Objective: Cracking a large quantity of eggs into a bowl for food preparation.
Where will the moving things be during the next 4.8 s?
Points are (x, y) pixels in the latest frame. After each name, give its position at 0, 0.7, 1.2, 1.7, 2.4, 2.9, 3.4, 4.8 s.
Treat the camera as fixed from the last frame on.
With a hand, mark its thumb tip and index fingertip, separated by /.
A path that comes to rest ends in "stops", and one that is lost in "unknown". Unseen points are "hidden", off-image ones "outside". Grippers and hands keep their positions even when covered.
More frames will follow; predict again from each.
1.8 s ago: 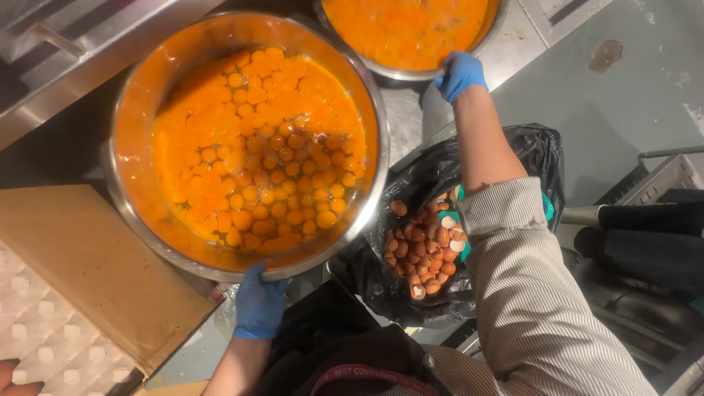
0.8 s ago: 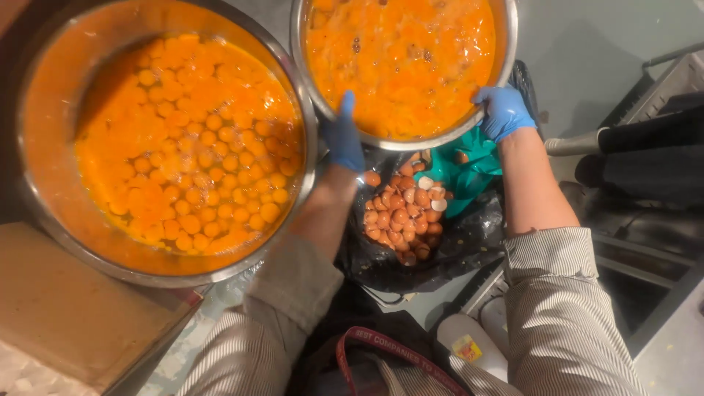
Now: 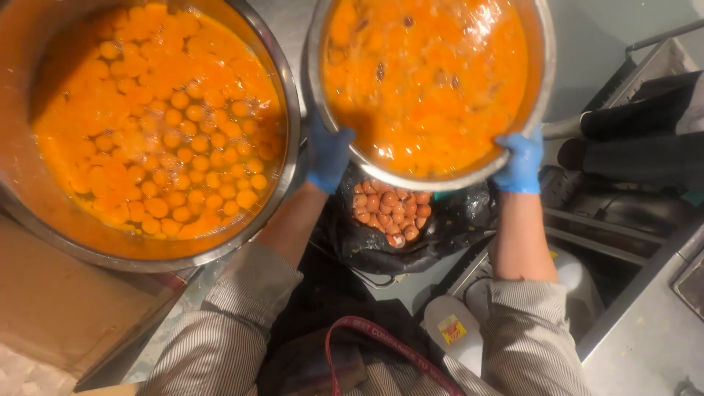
smaller steel mixing bowl: (431, 77) (426, 125) (364, 136) (316, 128) (315, 121) (311, 126) (300, 127) (281, 133)
left hand: (347, 128)/(330, 97) (343, 205)/(323, 170) (307, 235)/(283, 204) (282, 244)/(260, 214) (288, 238)/(265, 213) (287, 242)/(261, 215) (288, 243)/(273, 219) (284, 239)/(274, 215)
right hand: (500, 139)/(519, 94) (519, 192)/(523, 138) (482, 172)/(476, 116) (465, 140)/(445, 69) (470, 130)/(450, 52) (465, 129)/(441, 58) (457, 135)/(431, 67) (399, 132)/(362, 54)

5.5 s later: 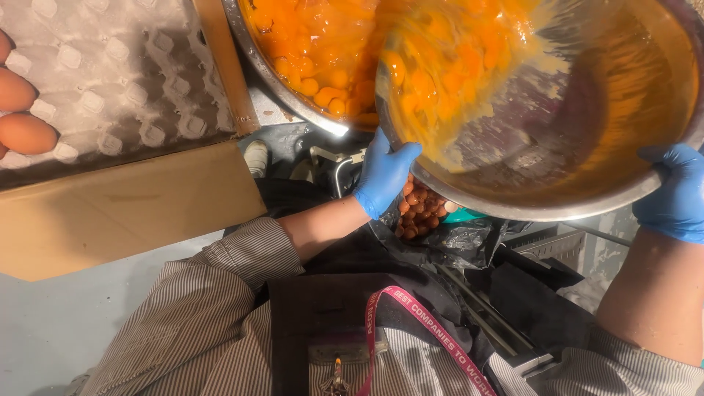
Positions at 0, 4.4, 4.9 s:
smaller steel mixing bowl: (544, 77) (595, 66) (623, 59)
left hand: (416, 148)/(408, 132) (442, 159)/(439, 146) (450, 163)/(445, 148)

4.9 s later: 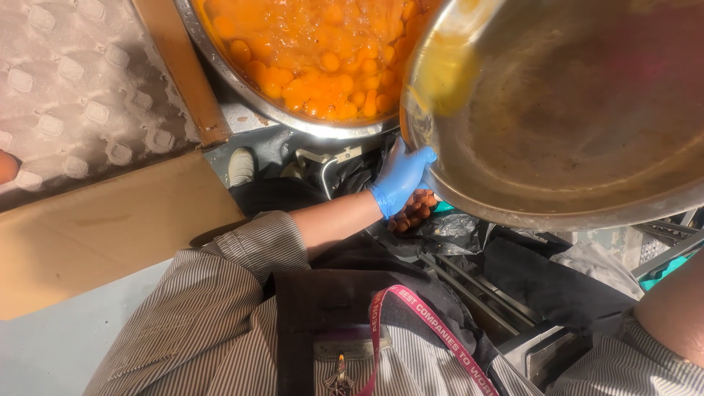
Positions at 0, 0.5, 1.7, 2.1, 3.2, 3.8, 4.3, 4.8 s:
smaller steel mixing bowl: hidden (567, 95) (621, 65) (611, 68) stops
brown egg: hidden hidden outside outside (483, 129) (465, 101) (533, 115) hidden
brown egg: (5, 167) (5, 167) (5, 167) (5, 167) hidden (111, 88) (108, 127) (407, 107)
left hand: (431, 154)/(425, 139) (436, 128)/(424, 100) (270, 162)/(270, 125) outside (265, 157)/(267, 138) (153, 150)/(156, 135) (122, 133)/(120, 111) (387, 123)/(382, 51)

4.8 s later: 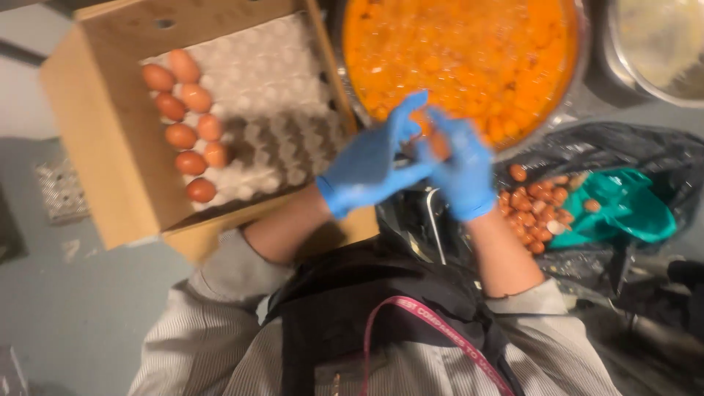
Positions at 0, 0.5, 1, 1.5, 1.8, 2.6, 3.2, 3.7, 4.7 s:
brown egg: (438, 143) (511, 98) (635, 142) hidden hidden hidden hidden hidden hidden
brown egg: (184, 66) (191, 57) (202, 45) (495, 124) (525, 116) (534, 67) hidden hidden hidden
brown egg: (196, 97) (196, 97) (196, 97) (196, 97) (214, 87) (202, 77) (310, 115) (493, 136) hidden
brown egg: (217, 154) (217, 154) (217, 154) (217, 154) (217, 154) (217, 154) hidden hidden (285, 135)
left hand: (420, 159)/(411, 98) (190, 60)/(170, 25) (234, 59)/(217, 18) (377, 130)/(369, 70) (206, 85)/(197, 79) (214, 84)/(205, 79) (345, 131)/(335, 90) (296, 129)/(286, 102) (291, 155)/(282, 117)
right hand: (427, 149)/(437, 120) (500, 104)/(518, 94) (610, 140)/(666, 115) (471, 118)/(484, 101) (497, 124)/(516, 106) (531, 69)/(543, 70) (575, 180)/(610, 160) (485, 133)/(497, 119) (564, 166)/(613, 139)

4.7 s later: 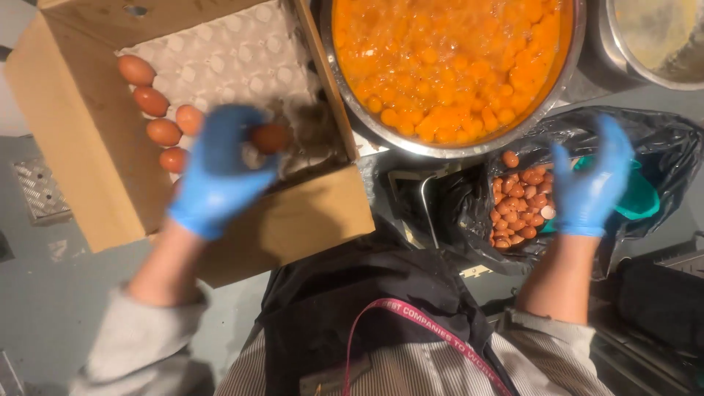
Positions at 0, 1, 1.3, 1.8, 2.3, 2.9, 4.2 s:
brown egg: (267, 137) (484, 77) (615, 105) hidden hidden hidden hidden
brown egg: (136, 70) (122, 59) (117, 55) (436, 130) (497, 110) (626, 137) hidden
brown egg: (190, 119) (190, 119) (190, 119) (190, 119) (199, 127) (183, 109) (550, 86)
brown egg: (151, 101) (151, 101) (151, 101) (151, 101) (151, 101) hidden (121, 79)
left hand: (274, 160)/(262, 121) (147, 73)/(137, 68) (132, 72)/(110, 48) (427, 148)/(421, 86) (205, 147)/(194, 131) (199, 125)/(185, 102) (127, 91)/(110, 73)
right hand: (547, 159)/(593, 131) (470, 78)/(494, 69) (584, 110)/(611, 89) (424, 131)/(443, 99) (479, 113)/(497, 98) (596, 141)/(638, 115) (528, 94)/(545, 84)

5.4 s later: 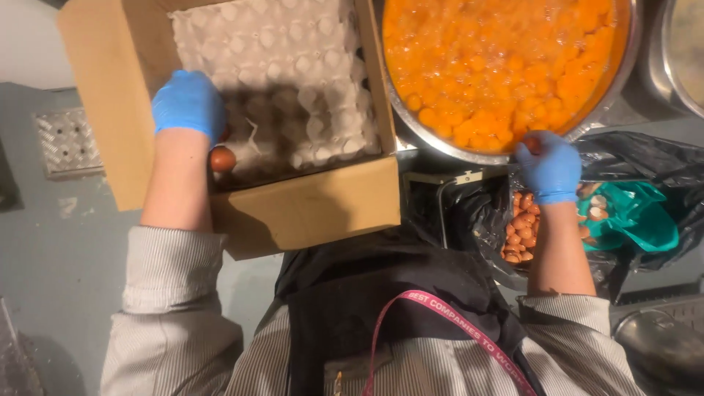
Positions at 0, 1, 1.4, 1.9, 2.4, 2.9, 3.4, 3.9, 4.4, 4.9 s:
brown egg: (533, 144) (632, 84) hidden hidden hidden hidden hidden hidden hidden hidden
brown egg: hidden (207, 86) (403, 112) (531, 152) (591, 91) hidden hidden hidden hidden hidden
brown egg: (228, 126) (228, 126) (228, 126) (219, 131) (311, 141) (441, 156) (523, 137) (645, 144) hidden hidden
brown egg: (222, 160) (222, 160) (222, 160) (222, 160) (222, 160) (222, 160) (217, 157) (220, 141) (477, 137) (526, 107)
left hand: (214, 117)/(198, 97) (204, 113)/(190, 95) (396, 137)/(401, 90) (222, 130)/(205, 114) (217, 151)/(204, 127) (437, 167)/(438, 118) (220, 152)/(210, 145) (222, 152)/(216, 128) (410, 161)/(411, 87) (261, 149)/(289, 123)
right hand: (519, 149)/(529, 140) (608, 92)/(620, 90) (516, 164)/(558, 125) (513, 148)/(534, 134) (573, 96)/(591, 84) (443, 166)/(468, 121) (505, 142)/(526, 131) (609, 145)/(637, 135) (449, 149)/(467, 115) (514, 106)/(531, 97)

